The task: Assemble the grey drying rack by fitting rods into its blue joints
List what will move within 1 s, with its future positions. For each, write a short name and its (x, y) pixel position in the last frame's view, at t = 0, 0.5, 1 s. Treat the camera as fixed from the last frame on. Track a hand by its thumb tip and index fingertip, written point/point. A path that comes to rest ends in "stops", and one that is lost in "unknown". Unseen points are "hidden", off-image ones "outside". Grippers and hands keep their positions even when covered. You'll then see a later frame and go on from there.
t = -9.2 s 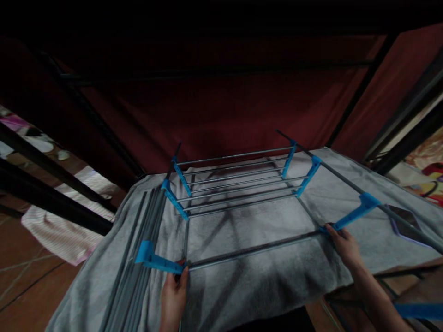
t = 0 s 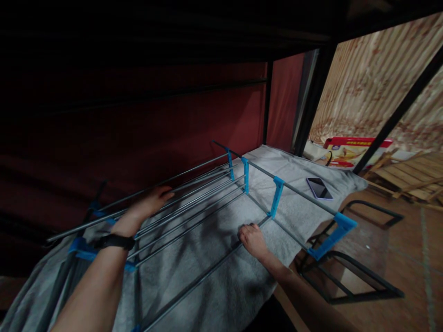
grey drying rack frame with blue joints: (204, 222) (206, 223) (208, 231)
grey metal rod: (154, 194) (177, 225) (199, 245)
left hand: (174, 193)/(174, 192) (189, 218)/(188, 214) (206, 246)/(208, 242)

